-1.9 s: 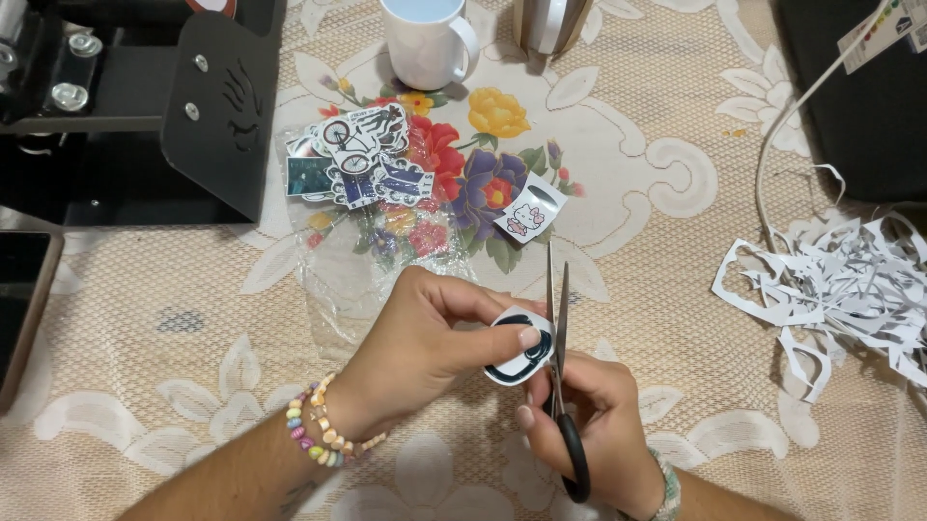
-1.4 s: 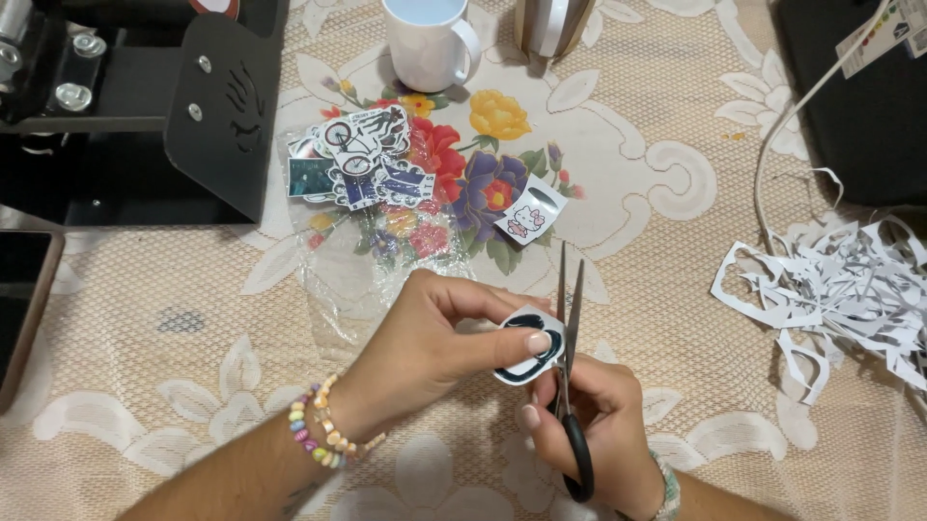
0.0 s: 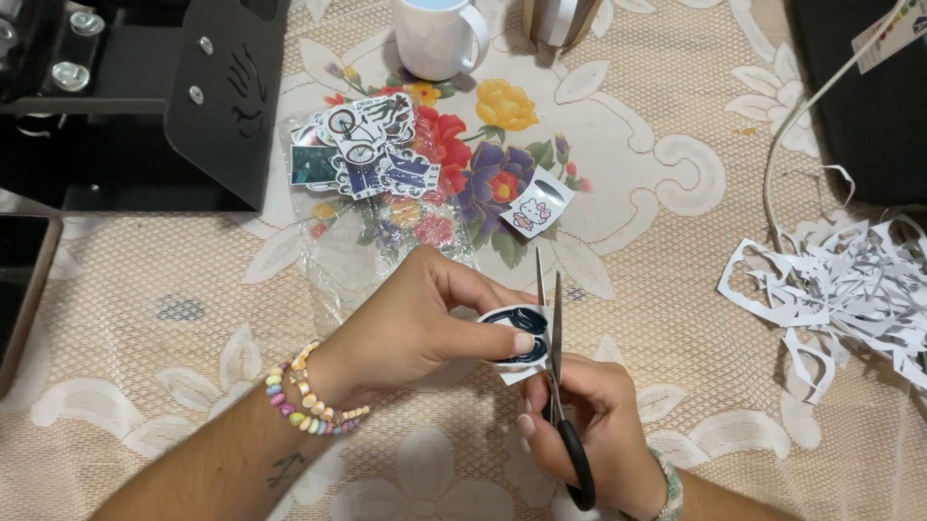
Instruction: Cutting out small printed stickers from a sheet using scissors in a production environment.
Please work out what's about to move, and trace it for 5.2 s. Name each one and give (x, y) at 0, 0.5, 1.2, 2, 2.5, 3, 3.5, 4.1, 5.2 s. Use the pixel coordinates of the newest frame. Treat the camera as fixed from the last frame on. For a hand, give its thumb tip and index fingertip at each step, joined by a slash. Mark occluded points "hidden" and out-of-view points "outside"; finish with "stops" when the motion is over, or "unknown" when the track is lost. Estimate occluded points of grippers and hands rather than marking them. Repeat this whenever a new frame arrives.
black-handled scissors: (555, 394) (550, 395) (553, 393) (563, 381) stops
dark headphones sticker: (516, 339) (511, 342) (515, 345) (531, 333) (533, 341) (527, 334) (522, 309) (522, 312) (521, 322)
left hand: (533, 345)/(522, 354) (526, 351)/(525, 358) (531, 355)/(536, 362) (554, 345)/(540, 367) (554, 352)/(547, 364) (546, 345)/(545, 349) (537, 312)/(522, 325) (543, 316)/(502, 343) (544, 328)/(519, 343)
right hand: (519, 413)/(543, 420) (517, 417)/(540, 421) (519, 418)/(543, 422) (521, 397)/(544, 406) (523, 399)/(545, 405) (524, 396)/(549, 407) (524, 396)/(543, 405) stops

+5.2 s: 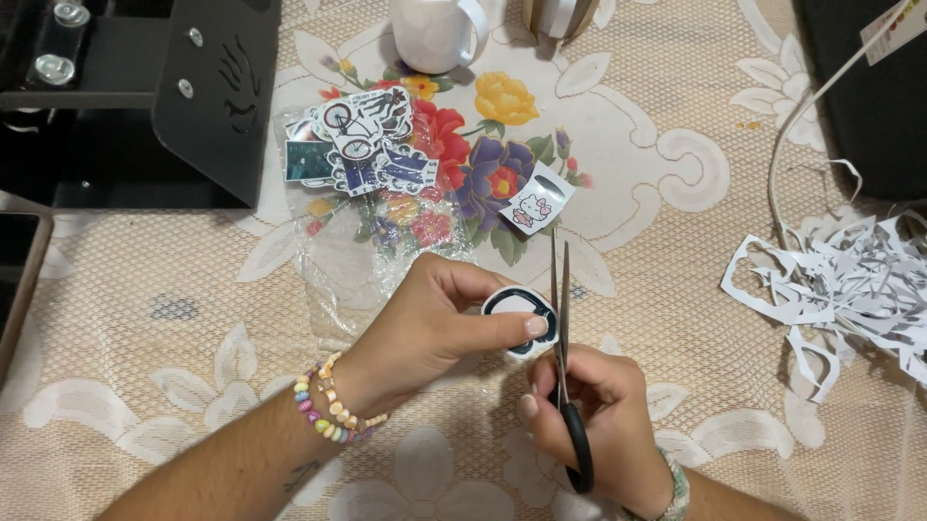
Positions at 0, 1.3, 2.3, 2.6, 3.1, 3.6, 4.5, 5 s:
black-handled scissors: (562, 375) (565, 370) (573, 373) (571, 374) (571, 371) (571, 370) (586, 356) (651, 256)
dark headphones sticker: (520, 321) (528, 314) (538, 333) (537, 332) (535, 328) (529, 316) (526, 310) (480, 282)
left hand: (543, 328)/(517, 343) (547, 313)/(521, 338) (554, 336)/(548, 357) (555, 332)/(544, 361) (556, 332)/(541, 359) (542, 321)/(525, 331) (537, 314)/(533, 307) (481, 278)/(491, 283)
right hand: (521, 394)/(541, 403) (523, 390)/(545, 396) (529, 390)/(553, 395) (525, 388)/(550, 394) (525, 387)/(554, 398) (524, 389)/(550, 398) (539, 374)/(556, 387) (613, 298)/(645, 243)

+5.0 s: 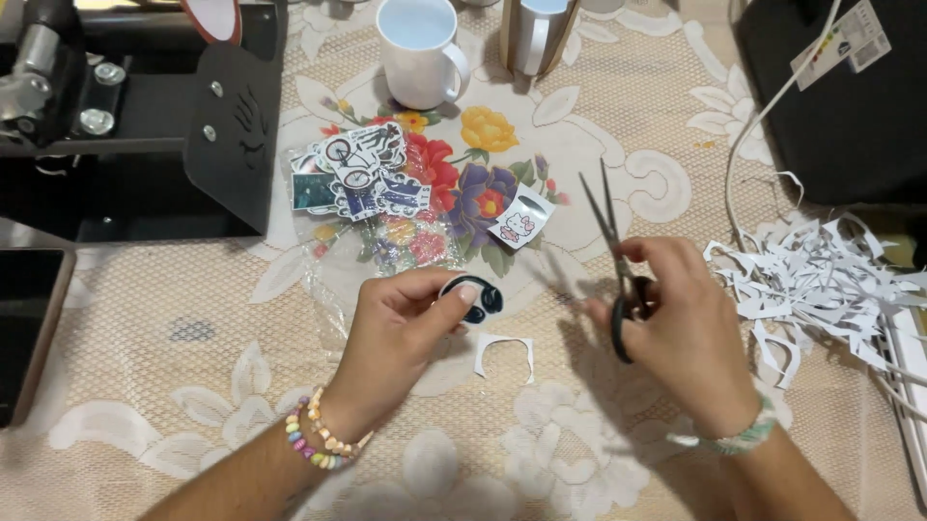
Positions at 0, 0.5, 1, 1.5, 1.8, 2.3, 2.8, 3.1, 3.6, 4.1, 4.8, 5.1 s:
black-handled scissors: (620, 268) (595, 279) (617, 314) stops
dark headphones sticker: (472, 297) (444, 328) (445, 345) (470, 360) (461, 362) (456, 360) (460, 346) (442, 387) (430, 361) (433, 363) (383, 269) (383, 269)
left hand: (473, 293)/(482, 297) (420, 348)/(424, 332) (412, 364)/(422, 331) (365, 350)/(380, 349) (349, 360)/(379, 356) (356, 356)/(345, 376) (360, 348)/(371, 354) (354, 355)/(387, 325) (355, 348)/(387, 327) (355, 340)/(385, 311) (363, 353)/(373, 363) (415, 374)/(410, 378)
right hand: (590, 307)/(615, 257) (589, 325)/(590, 297) (436, 394)/(426, 391) (467, 402)/(471, 394) (464, 404)/(466, 395) (469, 394)/(461, 388) (474, 373)/(462, 372) (448, 414)/(441, 410) (439, 378)/(446, 367) (440, 392)/(444, 388) (534, 366)/(544, 325) (516, 355)/(528, 348)

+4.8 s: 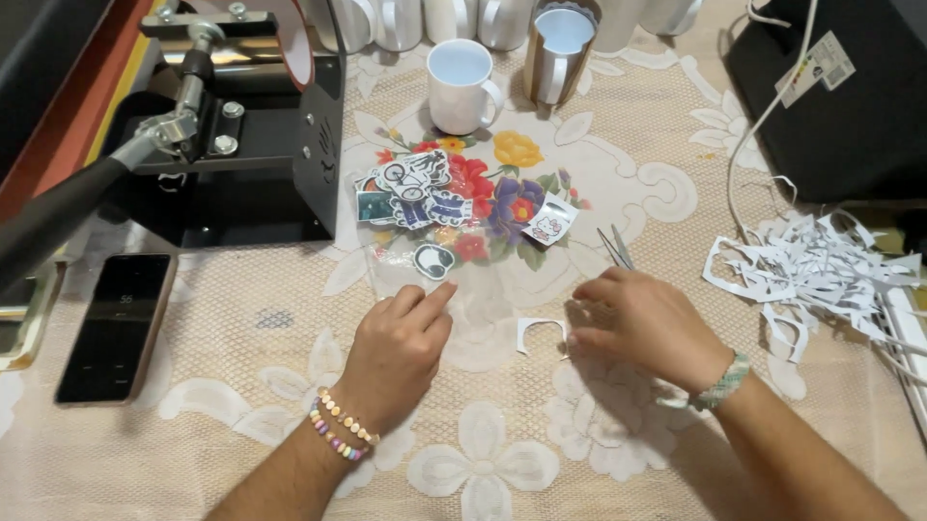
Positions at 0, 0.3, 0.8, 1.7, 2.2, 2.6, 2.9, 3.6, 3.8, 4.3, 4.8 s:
black-handled scissors: (626, 263) (626, 263) (626, 263) (642, 288) (665, 291) (630, 286) (612, 296) (618, 309) (620, 308) (593, 328) (610, 321)
curved white paper offcut: (542, 329) (538, 329) (709, 262) hidden hidden hidden hidden hidden hidden hidden hidden
Hello Kitty sticker: (547, 226) (547, 226) (547, 226) (547, 226) (546, 221) (566, 303) (562, 319) (550, 326) (548, 335) (535, 335) (540, 338)
left hand: (425, 326)/(433, 334) (469, 343)/(463, 349) (470, 348)/(470, 342) (505, 282)/(512, 272) (516, 234)/(522, 233) (540, 311)/(546, 311) (546, 333)/(549, 324) (540, 331)/(539, 305) (549, 350)/(548, 314) (546, 349)/(543, 332) (548, 340)/(548, 337)
right hand: (570, 340)/(575, 307) (553, 332)/(563, 326) (730, 269)/(737, 274) (646, 342)/(649, 295) (648, 336)/(656, 297) (594, 308)/(596, 303) (570, 321)/(593, 315) (571, 336)/(597, 335) (572, 335)/(594, 332) (547, 357)/(573, 352) (563, 344)/(584, 345)

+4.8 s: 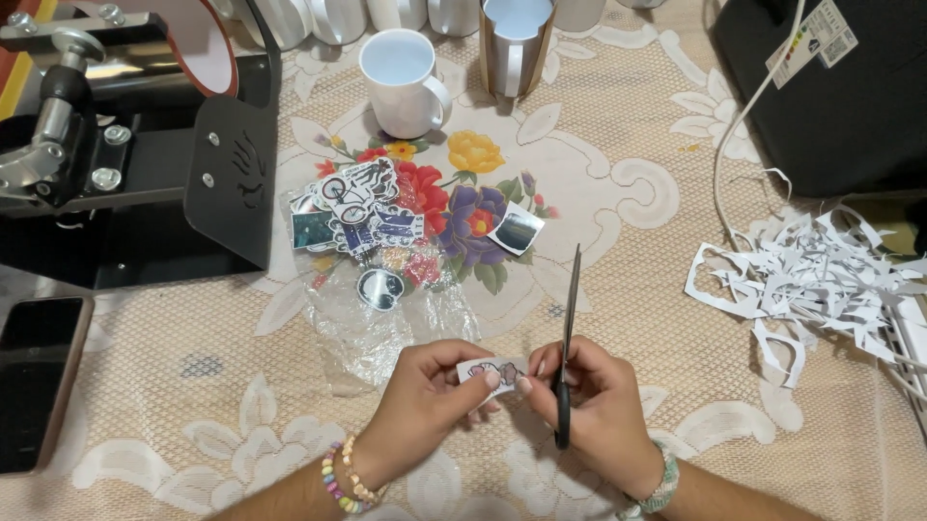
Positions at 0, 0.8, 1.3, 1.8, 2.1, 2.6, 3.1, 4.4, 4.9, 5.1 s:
black-handled scissors: (566, 359) (583, 363) (554, 348) (554, 348) (570, 336) (570, 349) (557, 356) stops
Hello Kitty sticker: (492, 375) (515, 315) (523, 305) (526, 305) (489, 283) (493, 299) (525, 315) (513, 316) (514, 322) (514, 326)
left hand: (502, 377)/(504, 370) (514, 310)/(504, 325) (522, 302)/(521, 315) (524, 304)/(521, 321) (487, 281)/(489, 295) (495, 297)/(490, 314) (523, 313)/(519, 331) (516, 305)/(516, 295) (518, 305)/(522, 302) (519, 309)/(524, 303)
right hand: (519, 380)/(543, 380) (527, 415)/(548, 391) (504, 372)/(524, 373) (506, 375)/(521, 371) (529, 381)/(533, 364) (522, 390)/(528, 377) (511, 384)/(518, 379) (503, 376)/(507, 370) (506, 381)/(497, 333) (507, 384)/(496, 317)

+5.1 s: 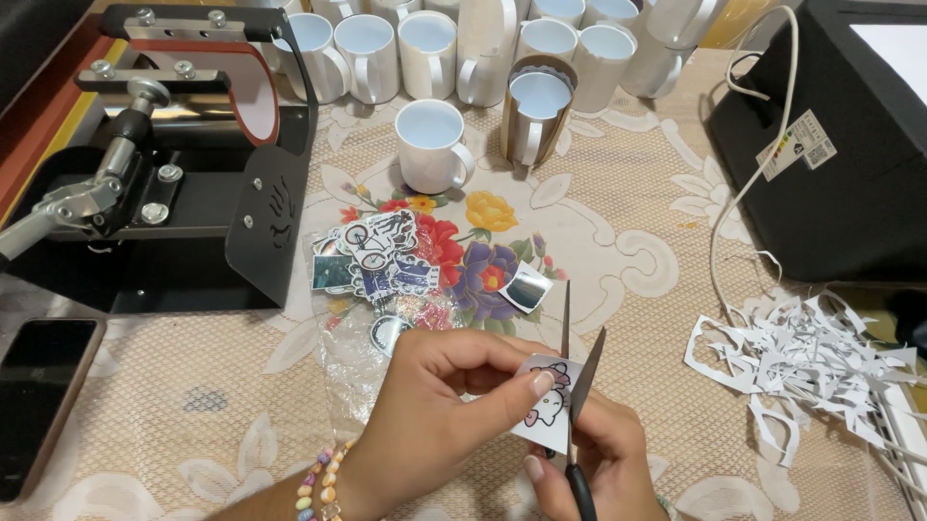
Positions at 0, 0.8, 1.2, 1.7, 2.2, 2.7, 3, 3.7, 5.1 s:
Hello Kitty sticker: (545, 399) (549, 396) (537, 394) (538, 405) (527, 408) (511, 416) (519, 416) (535, 414) (530, 370)
left hand: (546, 382)/(551, 375) (552, 379)/(546, 382) (542, 371)/(545, 368) (547, 383)/(551, 379) (542, 385)/(538, 391) (530, 390)/(531, 398) (537, 394)/(537, 399) (548, 392)/(554, 395) (542, 383)/(556, 353)
right hand: (527, 453)/(517, 384) (532, 444)/(525, 391) (530, 445)/(521, 403) (527, 451)/(517, 396) (526, 447)/(524, 440) (511, 460)/(533, 464) (519, 456)/(529, 435) (525, 443)/(516, 389) (536, 442)/(555, 443)

